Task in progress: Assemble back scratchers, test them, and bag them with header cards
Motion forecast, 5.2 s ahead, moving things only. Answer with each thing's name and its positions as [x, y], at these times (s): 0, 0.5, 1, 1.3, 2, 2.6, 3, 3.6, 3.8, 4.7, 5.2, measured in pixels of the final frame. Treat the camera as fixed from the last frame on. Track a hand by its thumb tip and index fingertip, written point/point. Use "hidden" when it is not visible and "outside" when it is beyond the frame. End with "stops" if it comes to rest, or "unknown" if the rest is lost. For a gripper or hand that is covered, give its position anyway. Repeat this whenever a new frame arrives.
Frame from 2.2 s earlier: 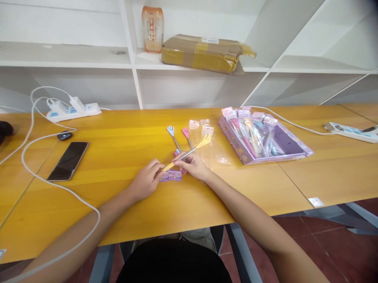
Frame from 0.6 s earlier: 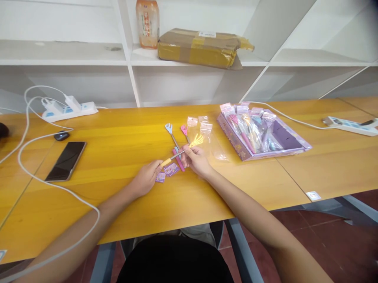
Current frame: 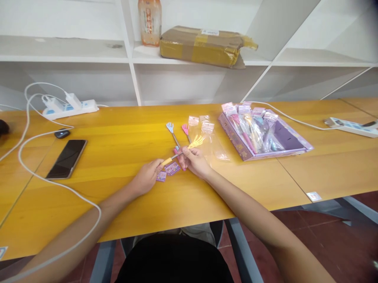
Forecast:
yellow telescopic back scratcher: [177, 155] [176, 156] [175, 153] [168, 161] [159, 186] [169, 180] [174, 185] [169, 200] [166, 209] [165, 207] [173, 195]
left hand: [163, 165]/[166, 167] [164, 165]/[166, 167] [162, 163]/[163, 166] [157, 168]/[153, 173] [162, 191]/[165, 184] [104, 189]/[106, 189] [107, 195]/[111, 189] [141, 206]/[143, 202] [164, 209]/[162, 209] [164, 207]/[159, 210] [109, 208]/[110, 206]
right hand: [184, 147]/[178, 155] [181, 149]/[176, 157] [182, 148]/[177, 152] [183, 153]/[182, 142] [181, 183]/[174, 179] [264, 171]/[251, 168] [259, 180]/[255, 175] [216, 194]/[210, 193] [190, 206]/[184, 205] [194, 202]/[192, 205] [257, 184]/[255, 185]

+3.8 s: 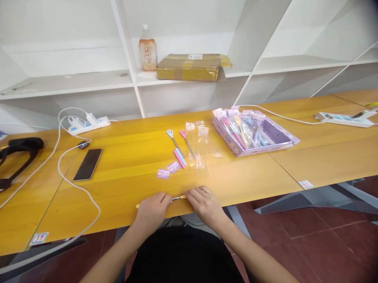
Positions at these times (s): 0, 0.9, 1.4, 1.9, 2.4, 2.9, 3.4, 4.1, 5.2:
yellow telescopic back scratcher: [170, 200] [170, 198] [176, 189] [176, 190] [169, 197] [170, 199] [170, 199] [176, 190] [177, 192]
left hand: [169, 200]/[168, 201] [169, 199]/[165, 202] [125, 199]/[124, 201] [124, 200]/[124, 202] [163, 201]/[159, 203] [172, 199]/[167, 203] [173, 200]/[168, 204] [126, 200]/[123, 202] [129, 203]/[130, 203]
right hand: [190, 195]/[185, 195] [194, 192]/[192, 196] [250, 176]/[249, 177] [249, 178]/[247, 178] [202, 192]/[197, 194] [190, 193]/[189, 197] [190, 193]/[190, 199] [256, 174]/[255, 177] [253, 177]/[252, 181]

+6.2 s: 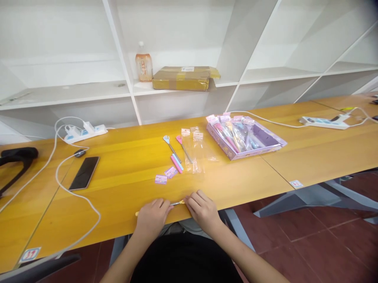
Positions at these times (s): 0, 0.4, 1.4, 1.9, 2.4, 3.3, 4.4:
yellow telescopic back scratcher: [167, 206] [168, 205] [154, 170] [155, 159] [156, 162] hidden [167, 160]
clear plastic bag: [188, 151] [188, 151] [188, 151] [186, 143] [191, 145] [182, 142] [153, 164]
left hand: [171, 205]/[165, 209] [171, 205]/[166, 209] [154, 174]/[154, 168] [156, 166]/[156, 164] [157, 168]/[158, 169] unknown
right hand: [187, 198]/[187, 205] [187, 198]/[188, 206] [198, 150]/[205, 151] [187, 151]/[192, 152] [190, 151]/[194, 152] [185, 147]/[187, 150] [168, 158]/[170, 163]

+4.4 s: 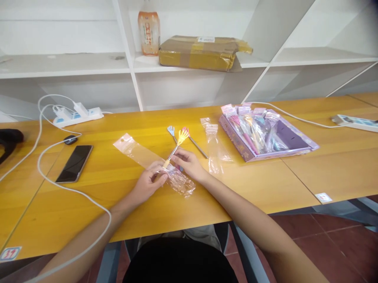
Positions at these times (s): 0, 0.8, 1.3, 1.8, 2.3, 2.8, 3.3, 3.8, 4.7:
yellow telescopic back scratcher: [170, 157] [175, 160] [173, 163] [176, 160] [175, 161] [171, 164] [153, 155] [150, 157] [142, 156]
clear plastic bag: [152, 163] [125, 151] [131, 155] [131, 153] [137, 153] [144, 156] [124, 149] [121, 146] [133, 152]
left hand: [168, 174]/[169, 179] [131, 152]/[129, 156] [145, 157]/[142, 158] [141, 153]/[136, 153] [147, 157]/[142, 155] [150, 159]/[146, 155] [131, 149]/[129, 151] [142, 153]/[141, 154] [159, 163]/[156, 161]
right hand: [171, 156]/[173, 161] [174, 163]/[178, 171] [173, 165]/[170, 167] [176, 162]/[177, 170] [175, 163]/[178, 172] [173, 166]/[166, 163] [178, 164]/[172, 159] [174, 175]/[176, 166] [169, 171]/[169, 165]

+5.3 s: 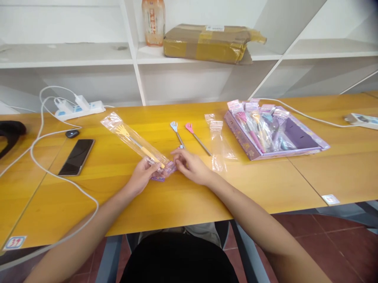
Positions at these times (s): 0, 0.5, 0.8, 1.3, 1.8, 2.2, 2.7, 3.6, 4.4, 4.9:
yellow telescopic back scratcher: [140, 146] [146, 147] [145, 147] [149, 152] [151, 151] [160, 181] [164, 191] [167, 215] [170, 222] [170, 223]
clear plastic bag: [138, 145] [142, 142] [139, 140] [141, 144] [145, 144] [158, 179] [165, 193] [167, 214] [170, 222] [170, 223]
left hand: [163, 163]/[160, 162] [168, 169]/[166, 167] [168, 171]/[167, 168] [170, 174]/[168, 170] [170, 175]/[169, 170] [145, 155]/[145, 151] [146, 151]/[148, 157] [158, 160]/[159, 167] [169, 170]/[170, 166] [169, 173]/[170, 169]
right hand: [175, 163]/[170, 156] [170, 173]/[169, 172] [170, 171]/[172, 170] [169, 170]/[172, 168] [170, 170]/[171, 169] [181, 212]/[179, 205] [171, 169]/[169, 168] [170, 169]/[174, 165] [172, 161]/[174, 159] [172, 162]/[170, 162]

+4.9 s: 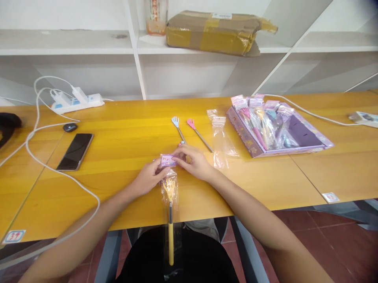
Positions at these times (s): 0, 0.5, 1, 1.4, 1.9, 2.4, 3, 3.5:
yellow telescopic back scratcher: [170, 219] [170, 219] [170, 223] [171, 223] [171, 223] [171, 222] [175, 211] [173, 194]
clear plastic bag: [171, 219] [171, 219] [172, 219] [172, 220] [172, 220] [172, 219] [175, 209] [173, 190]
purple header card: [168, 160] [170, 163] [171, 166] [171, 166] [171, 169] [172, 167] [169, 163] [157, 148]
left hand: [170, 168]/[171, 165] [171, 168]/[170, 163] [175, 183]/[167, 154] [175, 185]/[171, 159] [176, 186]/[175, 164] [175, 189]/[171, 158] [175, 182]/[171, 166] [165, 165]/[159, 156]
right hand: [173, 158]/[172, 158] [177, 155]/[172, 161] [178, 151]/[172, 159] [179, 150]/[172, 159] [179, 151]/[172, 159] [180, 150]/[177, 153] [171, 163]/[170, 158] [175, 165]/[170, 159]

